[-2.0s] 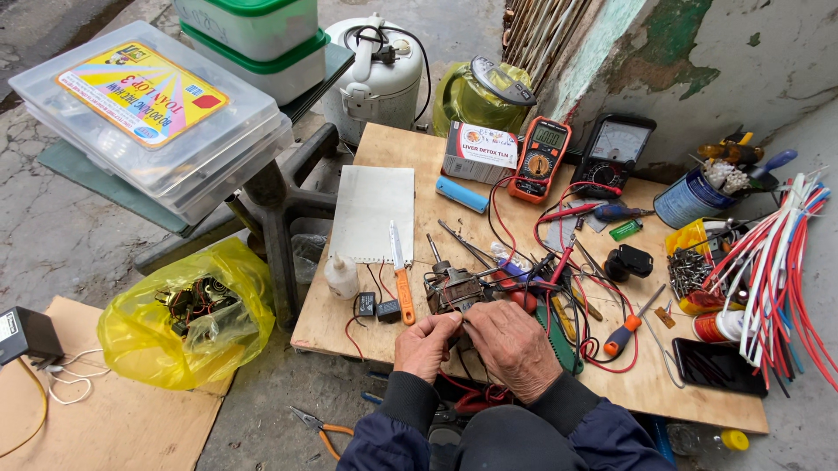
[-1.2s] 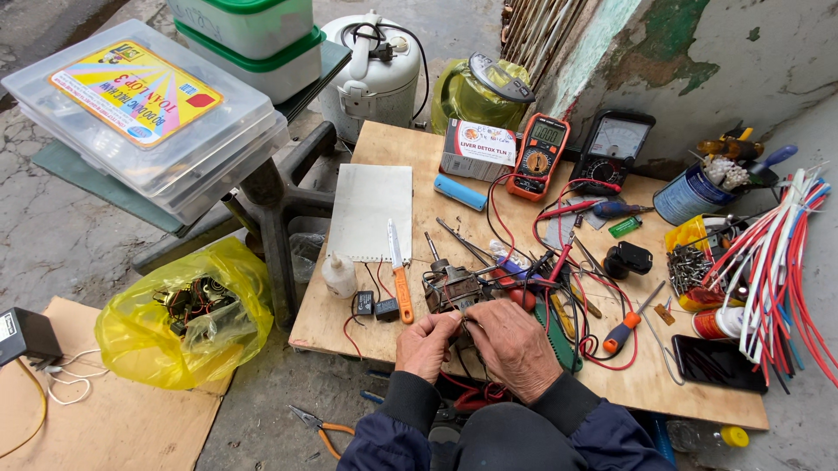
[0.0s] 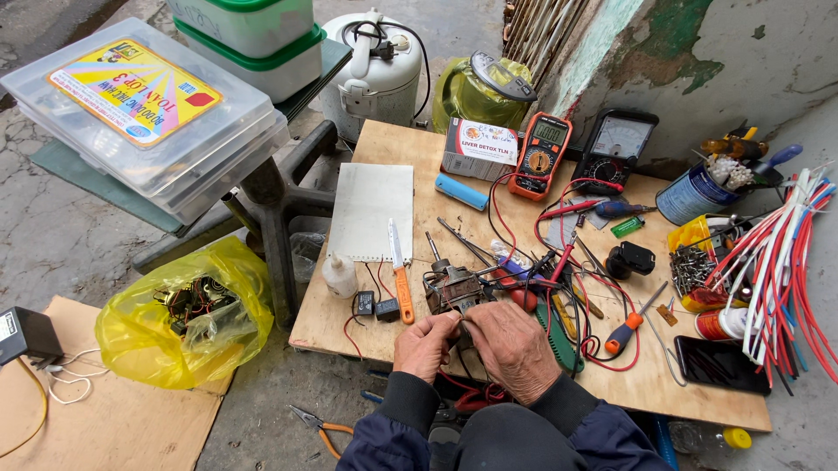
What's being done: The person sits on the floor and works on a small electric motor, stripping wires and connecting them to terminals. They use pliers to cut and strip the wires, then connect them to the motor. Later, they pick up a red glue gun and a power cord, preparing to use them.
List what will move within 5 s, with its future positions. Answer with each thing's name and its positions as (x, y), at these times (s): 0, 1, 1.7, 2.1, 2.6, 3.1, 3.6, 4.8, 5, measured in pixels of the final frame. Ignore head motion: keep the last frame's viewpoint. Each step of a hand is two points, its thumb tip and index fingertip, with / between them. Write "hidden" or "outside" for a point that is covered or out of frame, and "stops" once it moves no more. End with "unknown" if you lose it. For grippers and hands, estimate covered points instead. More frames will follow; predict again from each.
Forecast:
red and black handled cutting pliers: hidden hidden hidden hidden hidden hidden hidden (656, 277) (610, 303)
left hand: (456, 320)/(458, 331) (458, 321)/(462, 328) (455, 319)/(456, 333) (458, 320)/(458, 329) (456, 320)/(456, 333) (455, 319)/(457, 329) (450, 326)/(450, 331) (452, 315)/(453, 314) (459, 315)/(460, 311)
right hand: (467, 327)/(466, 322) (468, 329)/(468, 332) (465, 327)/(466, 321) (469, 317)/(465, 335) (469, 324)/(469, 322) (497, 305)/(482, 317) (609, 379)/(614, 356) (702, 277)/(707, 273) (595, 295)/(589, 297)

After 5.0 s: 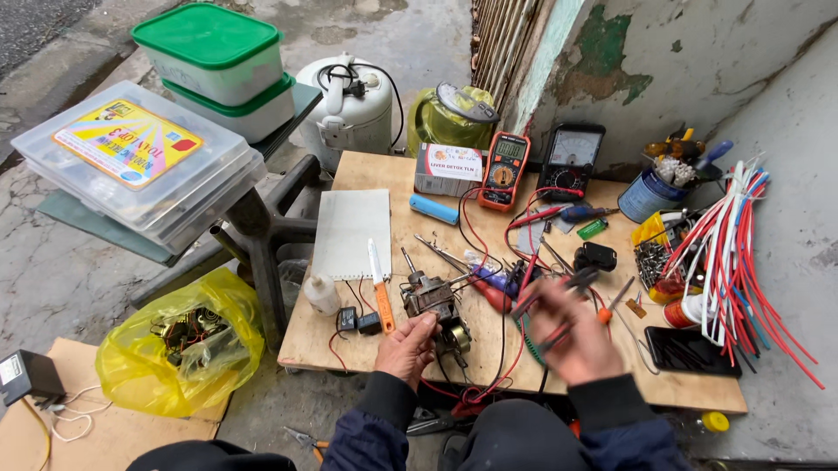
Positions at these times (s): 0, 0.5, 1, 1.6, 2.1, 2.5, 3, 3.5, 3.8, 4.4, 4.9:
red and black handled cutting pliers: (560, 298) (502, 349) (492, 343) (496, 344) (495, 345) (502, 338) (493, 341) (497, 341) stops
red and black motor lead wires: (433, 330) (454, 325) (462, 325) (464, 328) (464, 329) (464, 329) (442, 338) (435, 334) (428, 337) (429, 327) (435, 327)
left hand: (433, 325)/(436, 322) (452, 323)/(451, 322) (464, 327)/(464, 330) (464, 331)/(466, 332) (464, 331)/(465, 333) (460, 331)/(463, 331) (440, 330)/(435, 315) (426, 317)/(426, 319) (420, 314)/(431, 317) (421, 313)/(422, 325) (413, 313)/(432, 319)
right hand: (546, 292)/(540, 295) (483, 363)/(488, 397) (482, 358)/(490, 365) (490, 360)/(487, 334) (486, 361)/(487, 341) (488, 350)/(505, 348) (489, 347)/(505, 326) (459, 335)/(447, 325) (439, 354)/(435, 339) (434, 338)/(442, 351) (441, 343)/(441, 349)

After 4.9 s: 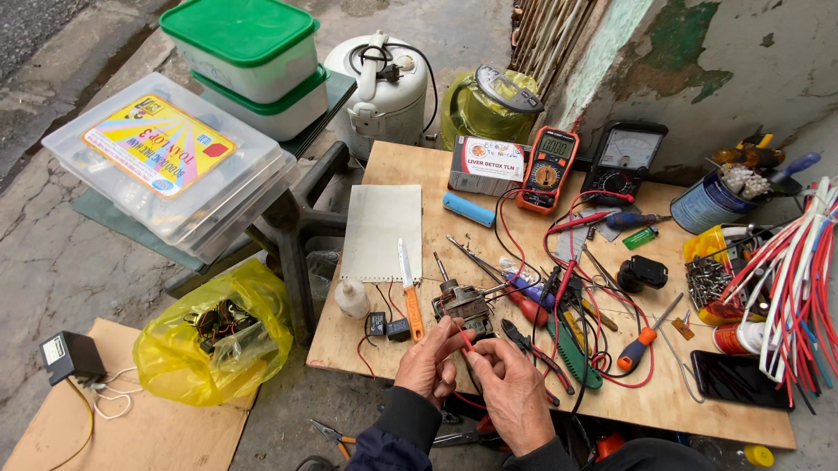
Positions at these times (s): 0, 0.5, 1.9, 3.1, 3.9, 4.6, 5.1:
red and black motor lead wires: (467, 341) (462, 347) (471, 345) (448, 352) (445, 347) stops
left hand: (445, 326)/(463, 330) (466, 347)/(470, 346) (440, 353)/(445, 349) (444, 370)/(448, 342) (441, 374)/(447, 346) stops
right hand: (473, 361)/(473, 366) (470, 367)/(472, 374) (484, 361)/(481, 369) (447, 359)/(446, 340) (454, 355)/(447, 349) (455, 351)/(448, 346) (452, 363)/(442, 347)

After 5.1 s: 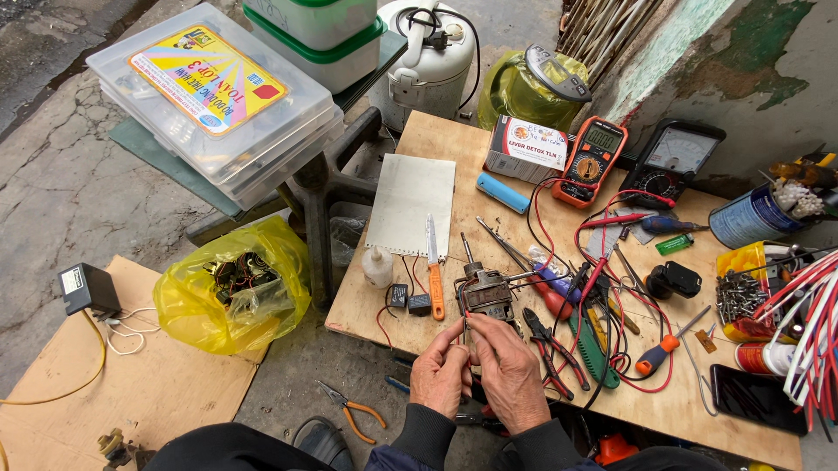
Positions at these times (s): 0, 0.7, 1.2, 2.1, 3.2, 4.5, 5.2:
red and black motor lead wires: (466, 327) (485, 337) (489, 336) (487, 329) stops
left hand: (463, 356)/(467, 325) (470, 344)/(465, 329) (466, 325)/(473, 326) (470, 324)/(475, 334) (473, 329)/(475, 328) (474, 323)/(467, 325) (464, 321)/(471, 322)
right hand: (478, 343)/(468, 325) (478, 364)/(479, 334) (480, 364)/(481, 353) (485, 350)/(483, 351) (493, 342)/(487, 345) (483, 350)/(488, 355) (489, 347)/(484, 347)

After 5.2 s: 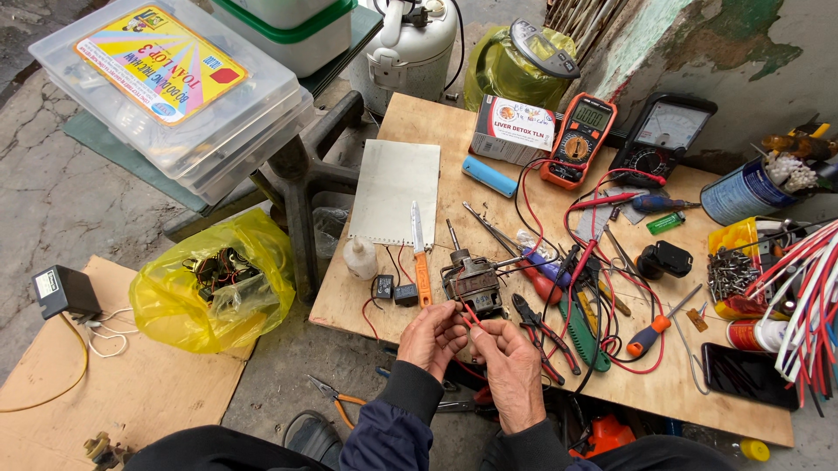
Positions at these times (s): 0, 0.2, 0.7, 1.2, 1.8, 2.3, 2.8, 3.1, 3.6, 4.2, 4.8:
red and black handled cutting pliers: (538, 330) (538, 330) (538, 330) (538, 328) (558, 317) (499, 334) (490, 337) (486, 338) stops
left hand: (450, 310)/(458, 311) (454, 312)/(463, 312) (462, 316)/(463, 314) (470, 320)/(468, 314) (465, 320)/(463, 322) (468, 319)/(468, 324) (461, 323)/(460, 330) (458, 324)/(455, 329) stops
right hand: (475, 335)/(471, 336) (475, 331)/(472, 331) (472, 331)/(469, 335) (531, 345)/(550, 331) (550, 340)/(561, 329) (498, 362)/(500, 345) (489, 362)/(488, 340) (489, 363)/(483, 329) (483, 364)/(483, 332) stops

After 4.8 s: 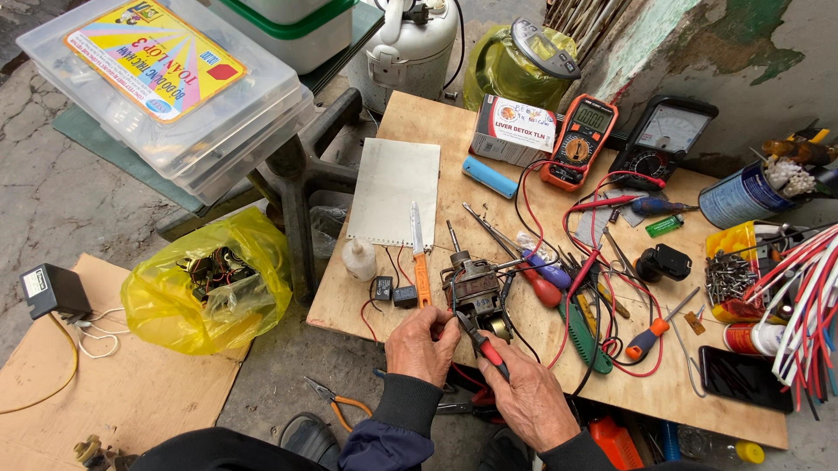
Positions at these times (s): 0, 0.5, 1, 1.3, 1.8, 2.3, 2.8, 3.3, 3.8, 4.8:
right hand: (483, 371)/(479, 339) (480, 372)/(479, 347) (478, 372)/(480, 346) (475, 370)/(477, 362) (459, 372)/(478, 389) (486, 361)/(495, 379) (477, 364)/(486, 362) (478, 364)/(479, 349) (477, 364)/(478, 352) (478, 364)/(475, 338)

